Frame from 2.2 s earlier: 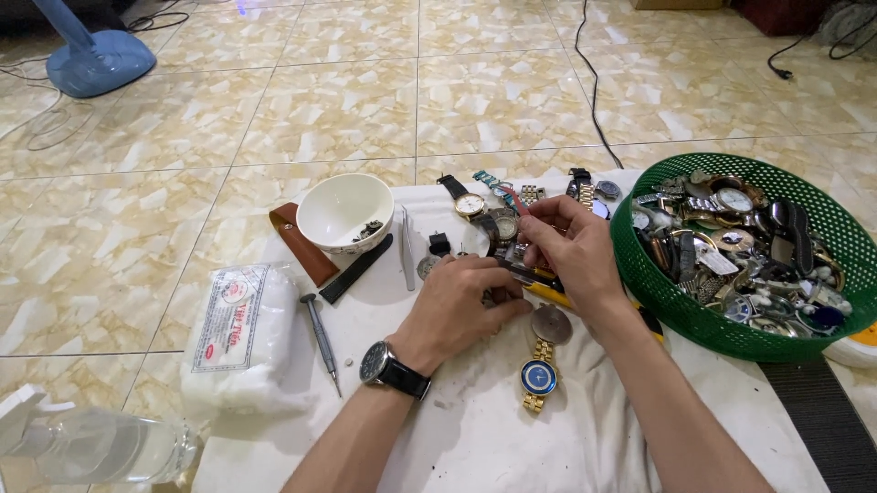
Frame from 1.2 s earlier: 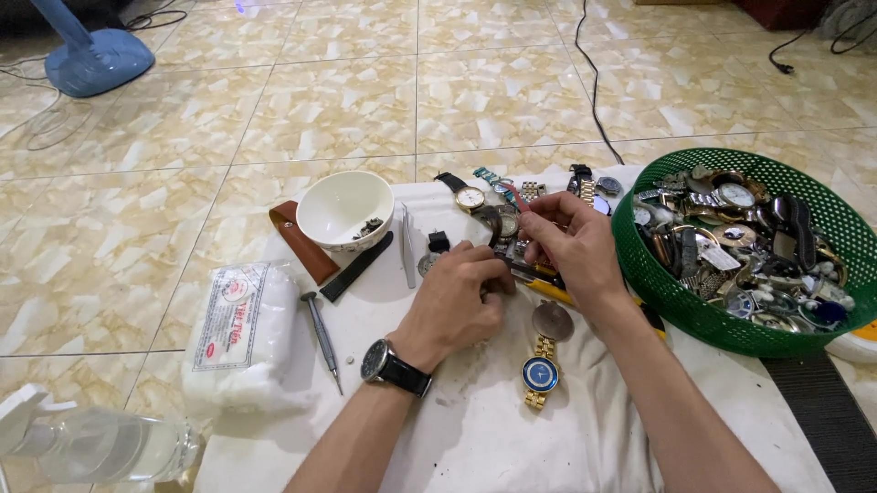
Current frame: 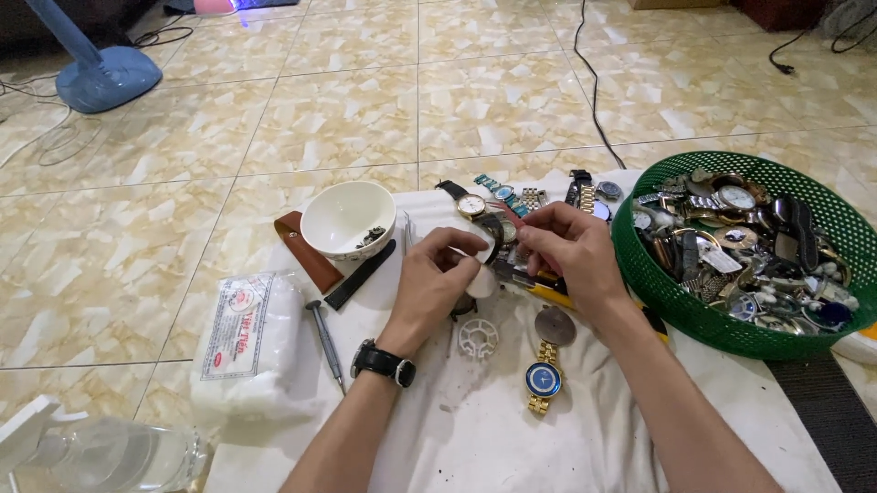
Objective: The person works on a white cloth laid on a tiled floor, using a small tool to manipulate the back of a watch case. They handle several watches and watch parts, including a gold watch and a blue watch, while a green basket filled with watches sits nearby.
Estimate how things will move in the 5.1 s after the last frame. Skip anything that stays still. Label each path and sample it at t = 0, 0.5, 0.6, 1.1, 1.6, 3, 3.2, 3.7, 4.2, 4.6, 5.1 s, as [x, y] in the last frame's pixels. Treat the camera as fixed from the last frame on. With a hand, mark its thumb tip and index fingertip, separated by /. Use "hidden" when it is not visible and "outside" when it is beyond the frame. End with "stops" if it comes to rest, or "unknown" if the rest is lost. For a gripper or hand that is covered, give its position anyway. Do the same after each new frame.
pink tweezers: [529, 238] [540, 236] [540, 236] [552, 227] [538, 236] [554, 223] [577, 216] [567, 214] [566, 233] [589, 219] [577, 225]
teal bracelet watch: [503, 194] [503, 194] [503, 194] [503, 194] [503, 194] [503, 194] [503, 194] [503, 194] [518, 216] [515, 207] [516, 201]
white-faced gold watch with dark leather strap: [471, 205] [471, 205] [471, 205] [471, 205] [471, 205] [471, 205] [471, 205] [468, 228] stops
round watch glass with metal rim: [480, 281] [491, 301] hidden hidden hidden [512, 307] stops
left hand: [472, 266]/[487, 247] [476, 285]/[506, 274] [485, 285]/[509, 276] [499, 294]/[510, 282] [507, 270]/[501, 269] [476, 247]/[472, 277] [483, 259]/[473, 247] [523, 246]/[494, 228] [537, 248]/[536, 214] [541, 244]/[528, 244] [517, 235]/[513, 222]
right hand: [525, 233]/[520, 224] [533, 226]/[530, 216] [532, 227]/[530, 218] [549, 210]/[545, 207] [528, 223]/[527, 215] [557, 206]/[548, 202] [581, 194]/[573, 191] [557, 220]/[566, 222] [558, 225]/[560, 226] [593, 200]/[588, 203] [579, 209]/[578, 209]

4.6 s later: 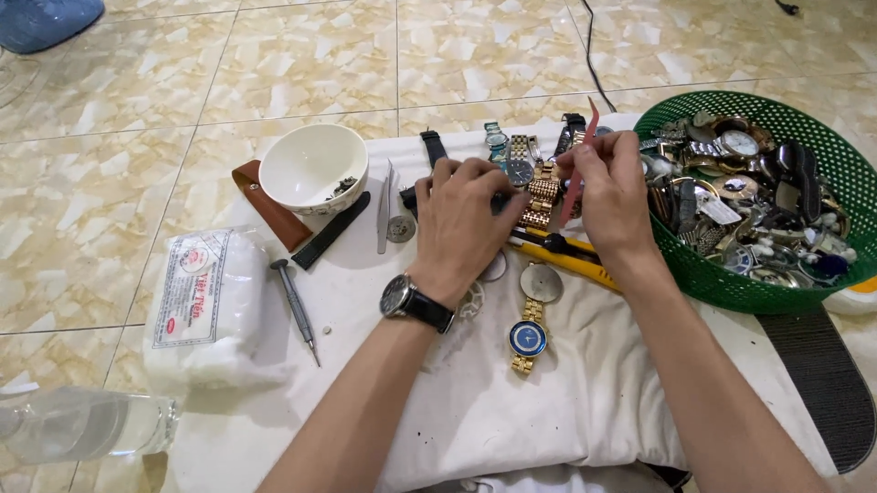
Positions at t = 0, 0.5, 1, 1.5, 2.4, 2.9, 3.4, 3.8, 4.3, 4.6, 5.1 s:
pink tweezers: [578, 167] [566, 175] [566, 174] [559, 175] [553, 174] [549, 174] [552, 174] [553, 171] [532, 168] [520, 188] [528, 183]
teal bracelet watch: [497, 151] [499, 145] [484, 175] [486, 184] stops
black watch case with black strap: [410, 200] hidden hidden hidden [443, 229] [429, 248] hidden hidden hidden hidden hidden
small watch movement: hidden hidden hidden hidden hidden hidden [448, 216] [451, 216] [472, 193] [487, 186] [489, 187]
left hand: [525, 196]/[512, 197] [500, 185]/[496, 171] [492, 203]/[485, 196] [475, 225]/[495, 195] [457, 266]/[451, 195] [421, 244]/[430, 208] [440, 226]/[442, 212] [445, 224]/[445, 212] [475, 207]/[473, 184] [484, 198]/[482, 180] [488, 199]/[485, 181]
right hand: [585, 145]/[578, 149] [568, 156]/[567, 157] [569, 156]/[568, 155] [557, 161]/[556, 163] [552, 158]/[548, 159] [549, 162]/[545, 162] [551, 161]/[547, 161] [550, 160]/[548, 160] [537, 183]/[536, 185] [529, 200]/[523, 201] [540, 168]/[508, 195]

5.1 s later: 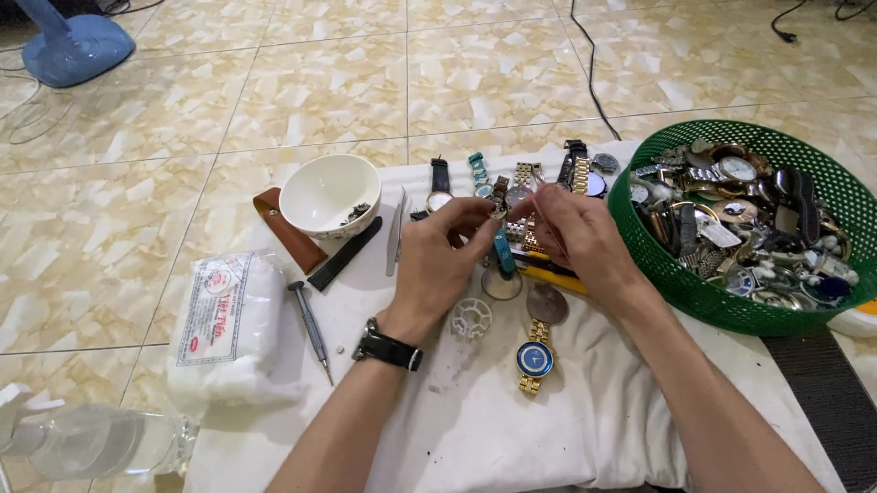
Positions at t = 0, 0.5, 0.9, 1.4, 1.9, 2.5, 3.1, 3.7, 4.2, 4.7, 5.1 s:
pink tweezers: [534, 205] [557, 253] [548, 256] [547, 259] [550, 259] [553, 262] hidden hidden hidden hidden hidden
small watch movement: [497, 210] [497, 205] [500, 209] [500, 213] [502, 214] [504, 210] [504, 211] [502, 207] [514, 214] stops
left hand: [497, 221]/[494, 204] [490, 217]/[492, 197] [488, 221]/[490, 199] [492, 224]/[494, 201] [494, 225]/[494, 203] [501, 218]/[488, 196] [504, 218]/[496, 202] [491, 211]/[483, 195] [450, 198]/[450, 184] [422, 234]/[402, 217] [417, 224]/[406, 235]
right hand: [546, 192]/[516, 217] [526, 206]/[529, 231] [513, 215]/[516, 241] [513, 219]/[516, 245] [515, 216]/[515, 246] [511, 220]/[512, 248] [513, 219]/[512, 248] [512, 214]/[511, 242] [518, 216]/[517, 248] stops

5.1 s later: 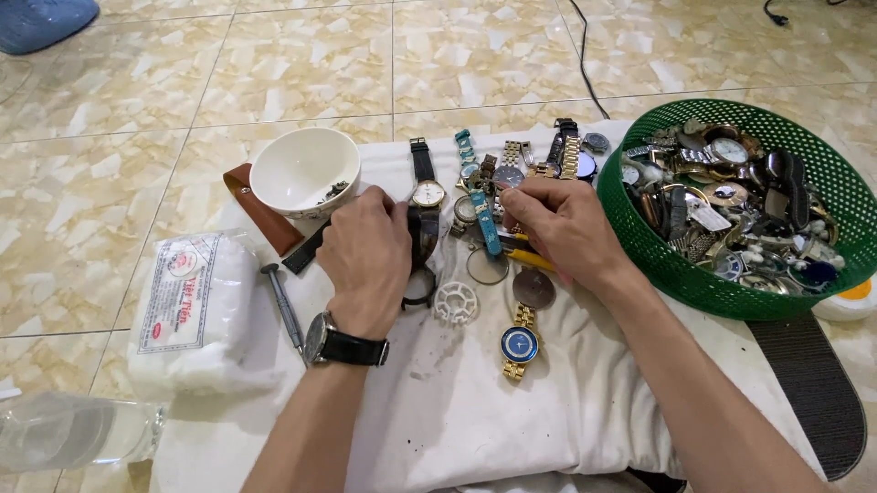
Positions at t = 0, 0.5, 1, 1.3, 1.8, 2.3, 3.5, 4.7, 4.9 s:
silver metal tweezers: [384, 207] [398, 205] [409, 182] [464, 184] [465, 202] [475, 198] [458, 211] [422, 247] [420, 238]
small watch movement: [502, 193] [502, 194] hidden hidden hidden hidden [493, 195] [448, 257] [446, 255]
left hand: [399, 208]/[387, 219] [390, 221]/[382, 201] [394, 199]/[396, 164] [453, 176]/[455, 175] [470, 187]/[477, 182] [479, 192]/[480, 187] [449, 189]/[450, 190] [419, 259]/[436, 245] [429, 232]/[433, 231]
right hand: [510, 199]/[504, 227] [511, 200]/[506, 227] [516, 190]/[508, 221] [525, 182]/[515, 216] [525, 184]/[515, 214] [522, 184]/[514, 217] [502, 199]/[489, 217] [473, 251]/[478, 271] [477, 252]/[485, 275]

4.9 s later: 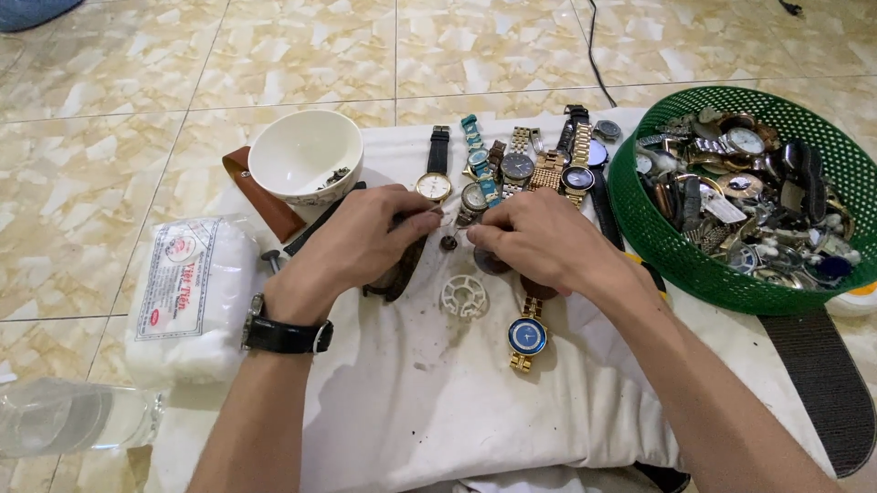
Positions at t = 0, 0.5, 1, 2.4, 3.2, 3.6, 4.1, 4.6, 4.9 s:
silver metal tweezers: [425, 216] [421, 226] [428, 231] [436, 236] [436, 237] [436, 236] hidden hidden hidden
left hand: [431, 217]/[436, 217] [426, 223]/[434, 226] [427, 236]/[435, 232] [426, 239]/[434, 244] stops
right hand: [481, 238]/[488, 263] [478, 235]/[497, 264] [478, 236]/[496, 265] [476, 240]/[497, 266] [474, 241]/[501, 268] [473, 236]/[499, 263] [481, 240]/[484, 267] [479, 230]/[486, 259] [472, 219]/[470, 218]

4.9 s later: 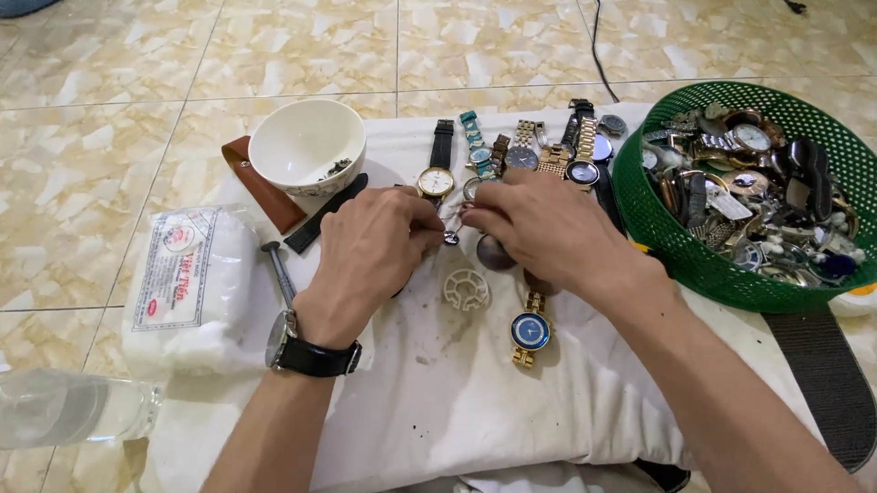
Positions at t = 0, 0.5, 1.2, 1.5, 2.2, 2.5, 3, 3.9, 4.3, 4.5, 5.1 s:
small watch movement: [451, 238] [449, 236] [452, 237] [452, 237] [451, 236] [452, 237] [470, 236] [497, 260] [497, 257] [496, 255] [503, 251]
left hand: [429, 237]/[439, 238] [427, 236]/[433, 238] [429, 235]/[433, 237] [431, 236]/[435, 237] [434, 237]/[437, 237] [433, 236]/[437, 237] [441, 232]/[449, 228] [489, 247]/[485, 259] [480, 253]/[482, 254] [478, 246]/[481, 237] [493, 253]/[494, 247]
right hand: [475, 213]/[473, 212] [482, 217]/[476, 216] [473, 220]/[464, 231] [474, 214]/[474, 234] [478, 210]/[458, 221] [482, 212]/[458, 223] [504, 219]/[490, 226] [543, 247]/[522, 245] [543, 255]/[520, 244] [544, 255]/[519, 246] [553, 249]/[525, 237]

